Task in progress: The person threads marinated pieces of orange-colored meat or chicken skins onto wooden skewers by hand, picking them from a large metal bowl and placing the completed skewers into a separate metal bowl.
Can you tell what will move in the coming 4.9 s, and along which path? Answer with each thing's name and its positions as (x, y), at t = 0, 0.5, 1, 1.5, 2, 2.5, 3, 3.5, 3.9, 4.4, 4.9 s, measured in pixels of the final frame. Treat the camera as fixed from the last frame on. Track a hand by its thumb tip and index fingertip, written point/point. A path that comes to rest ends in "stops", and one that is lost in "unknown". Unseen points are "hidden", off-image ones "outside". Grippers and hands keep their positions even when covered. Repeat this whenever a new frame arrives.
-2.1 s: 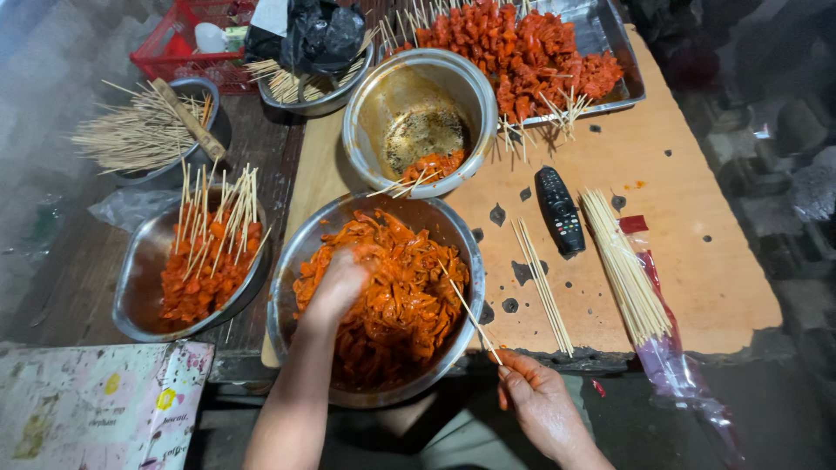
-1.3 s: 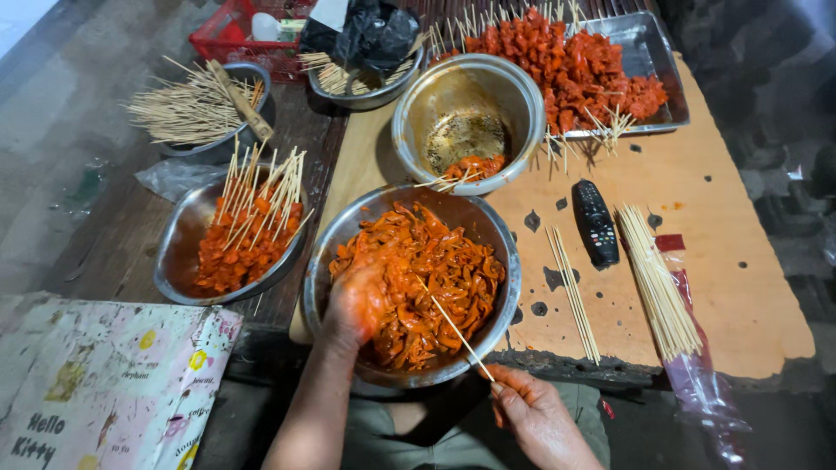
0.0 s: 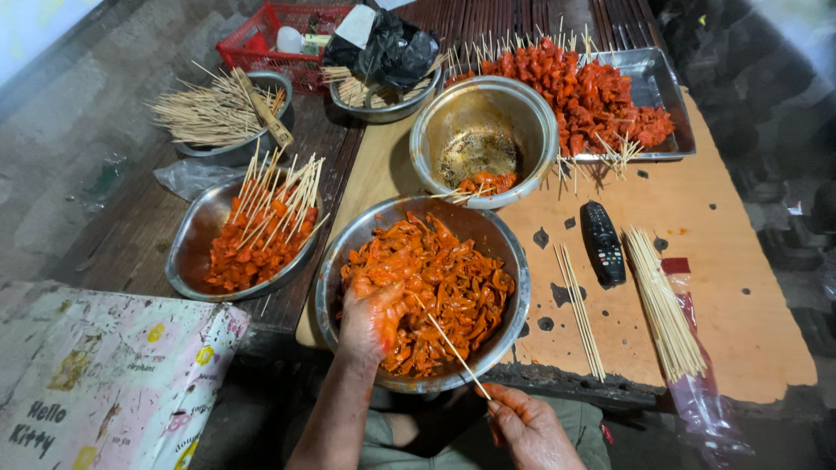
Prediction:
wooden skewer: (452, 347) (448, 349) (440, 358) (435, 354) (431, 361) (433, 363) (433, 375) (425, 371) (423, 367) (444, 350) (441, 341)
orange marinated meat piece: (398, 291) (393, 296) (385, 300) (381, 301) (378, 307) (378, 309) (385, 320) (386, 321) (388, 322) (412, 315) (410, 302)
left hand: (397, 283)/(389, 253) (394, 291)/(381, 256) (377, 286)/(384, 269) (377, 293)/(375, 271) (386, 297)/(389, 276) (372, 303)/(381, 282) (372, 296)/(380, 300) (376, 306)/(386, 293) (379, 306)/(397, 292) (393, 313)/(430, 315) (397, 292)/(405, 286)
right hand: (494, 409)/(478, 392) (493, 412)/(474, 398) (483, 413)/(463, 402) (479, 411)/(459, 401) (463, 414)/(445, 404) (467, 414)/(449, 403) (475, 421)/(455, 411) (456, 419)/(439, 407) (452, 410)/(434, 402) (467, 394)/(452, 380) (470, 396)/(466, 372)

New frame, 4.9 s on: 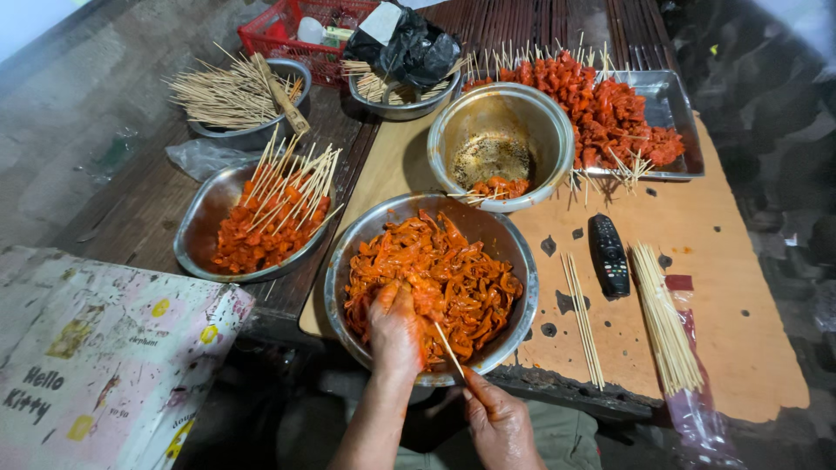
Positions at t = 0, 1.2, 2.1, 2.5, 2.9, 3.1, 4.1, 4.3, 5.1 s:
wooden skewer: (444, 341) (436, 348) (449, 350) (442, 356) (442, 357) (445, 355) (453, 348) (451, 350) (440, 356)
orange marinated meat piece: (421, 299) (409, 309) (422, 306) (410, 314) (409, 316) (414, 313) (427, 301) (424, 303) (409, 308)
left hand: (409, 287)/(417, 283) (398, 313)/(411, 288) (399, 296)/(411, 285) (389, 294)/(396, 282) (394, 313)/(410, 297) (395, 321)/(406, 294) (400, 299)/(407, 287) (396, 292)/(405, 276) (388, 284)/(401, 289)
right hand: (470, 397)/(467, 374) (475, 399)/(461, 377) (473, 403)/(464, 380) (478, 408)/(466, 387) (484, 408)/(467, 384) (475, 400)/(461, 385) (479, 397)/(463, 384) (477, 399)/(461, 383) (471, 406)/(456, 387)

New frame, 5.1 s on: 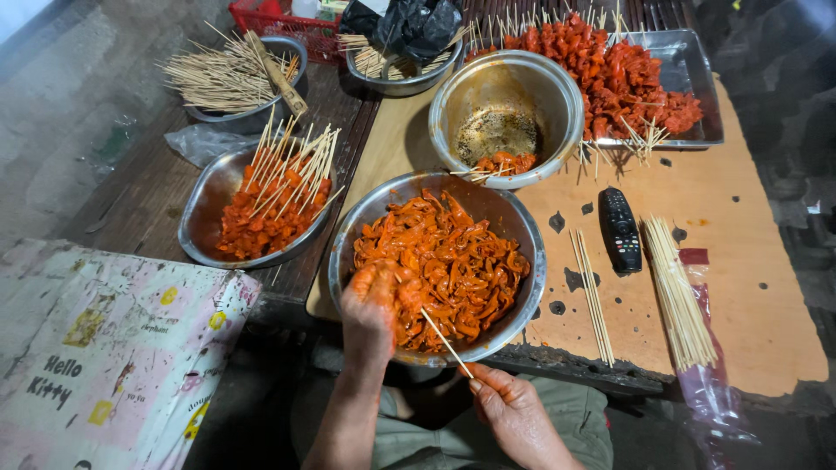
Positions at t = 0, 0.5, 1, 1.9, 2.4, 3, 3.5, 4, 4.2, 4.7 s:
wooden skewer: (444, 339) (449, 347) (461, 335) (517, 288) (495, 308) (503, 306) (451, 334) (432, 333) stops
orange marinated meat piece: (409, 292) (412, 306) (432, 288) (515, 290) (495, 309) (502, 306) (448, 336) (432, 336) (430, 335) (424, 335)
orange marinated meat piece: hidden hidden hidden hidden (417, 251) (388, 275) (387, 289) (377, 288) stops
left hand: (387, 268)/(401, 273) (340, 245)/(348, 233) (400, 263)/(419, 264) (439, 266)/(446, 258) (432, 252)/(436, 239) (401, 269)/(403, 254) (389, 271)/(389, 248) (388, 273)/(385, 251) (390, 278)/(383, 254) (388, 284)/(385, 259)
right hand: (476, 388)/(461, 369) (486, 394)/(473, 379) (487, 383)/(470, 372) (542, 351)/(525, 339) (526, 372)/(509, 359) (531, 372)/(517, 356) (494, 397)/(478, 384) (475, 394)/(459, 382) (471, 393)/(454, 383) (463, 390)/(447, 384)

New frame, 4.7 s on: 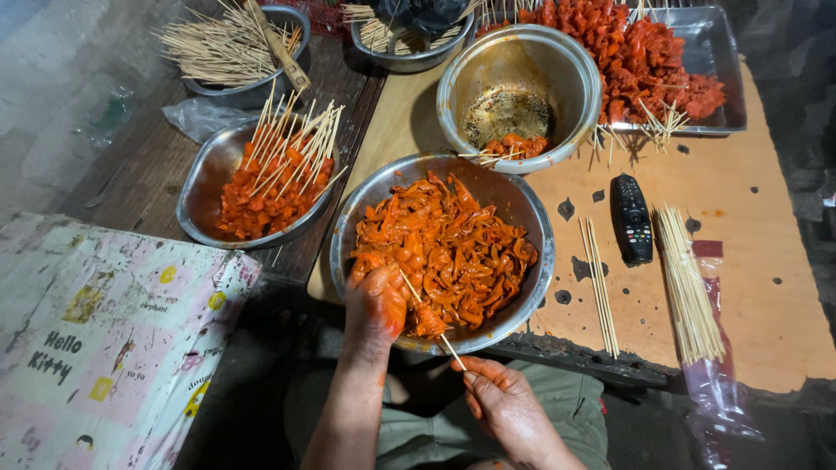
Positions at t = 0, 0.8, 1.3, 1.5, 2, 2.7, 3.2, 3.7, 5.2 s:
wooden skewer: (431, 319) (429, 318) (429, 318) (436, 325) (457, 340) (436, 326) (426, 316) (426, 320) (464, 307)
orange marinated meat piece: (428, 320) (426, 318) (429, 321) (436, 327) (452, 340) (430, 319) (426, 320) (429, 326) (465, 309)
orange marinated meat piece: (376, 268) (384, 276) (378, 278) (381, 285) (403, 304) (402, 294) (411, 296) (416, 305) (448, 287)
left hand: (393, 267)/(390, 242) (374, 268)/(383, 256) (376, 269)/(387, 262) (379, 277)/(394, 264) (399, 308)/(413, 305) (392, 266)/(395, 255) (404, 286)/(409, 283) (411, 298)/(418, 289) (427, 273)/(442, 243)
right hand: (467, 376)/(451, 370) (462, 374)/(448, 359) (471, 379)/(458, 365) (489, 379)/(475, 367) (522, 380)/(503, 364) (468, 377)/(458, 358) (461, 375)/(447, 359) (465, 376)/(448, 372) (502, 369)/(483, 358)

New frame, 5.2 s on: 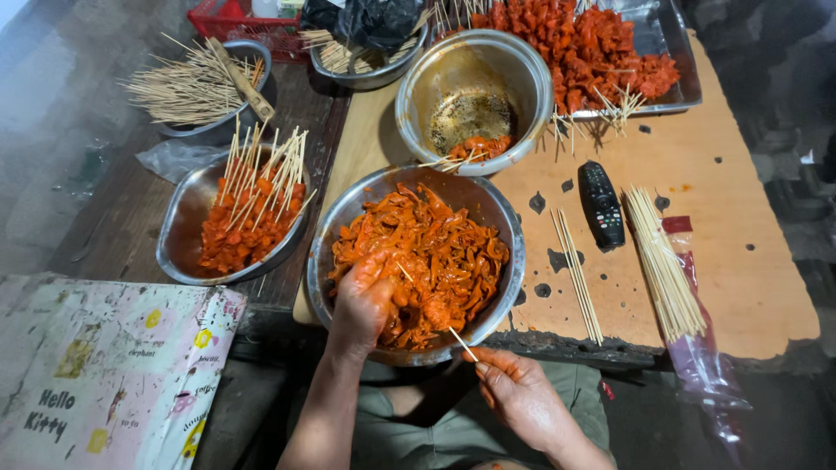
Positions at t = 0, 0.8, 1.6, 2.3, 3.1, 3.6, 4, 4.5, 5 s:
wooden skewer: (436, 311) (496, 281) (482, 291) (483, 289) (460, 297) (495, 284) (510, 285) (508, 277) (503, 280)
orange marinated meat piece: (438, 313) (494, 283) (482, 294) (483, 290) (459, 301) (492, 283) (506, 283) stops
orange marinated meat piece: (415, 294) (478, 259) (466, 269) (467, 265) (443, 277) (478, 262) (494, 260) stops
left hand: (392, 283)/(404, 251) (382, 265)/(388, 264) (378, 268)/(379, 263) (402, 242)/(405, 232) (344, 234)/(352, 228) (370, 260)/(368, 234) (440, 220)/(441, 217) (439, 272)/(438, 273) (391, 306)/(394, 303)
right hand: (479, 368)/(461, 360) (532, 337)/(512, 329) (522, 346)/(503, 340) (523, 348)/(505, 340) (501, 352)/(484, 344) (525, 338)/(513, 330) (540, 336)/(526, 326) stops

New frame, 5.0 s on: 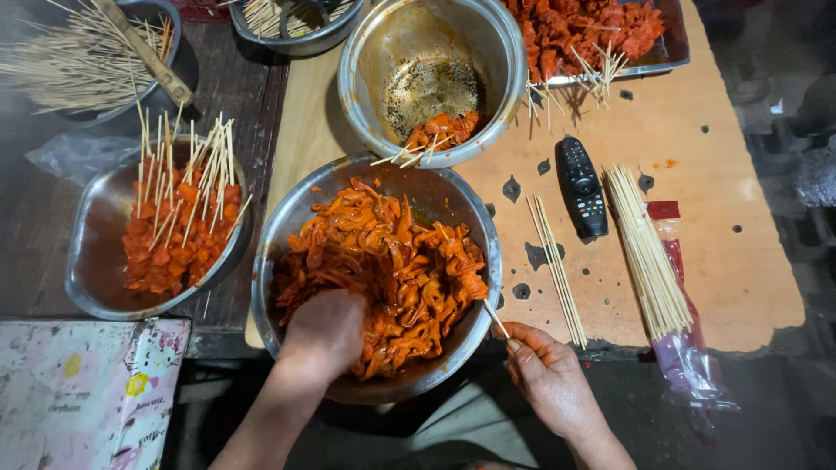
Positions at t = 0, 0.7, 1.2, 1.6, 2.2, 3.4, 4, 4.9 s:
heap of orange marinated meat strips: (375, 278) (377, 281) (373, 282) (390, 289) (399, 286) (386, 289) (399, 282) (393, 283)
left hand: (352, 325)/(355, 321) (355, 235)/(349, 211) (408, 319)/(424, 288) (331, 252)/(341, 245) (354, 252)/(335, 246) (329, 287)/(331, 263) (328, 305)/(335, 281) (325, 267)/(335, 257)

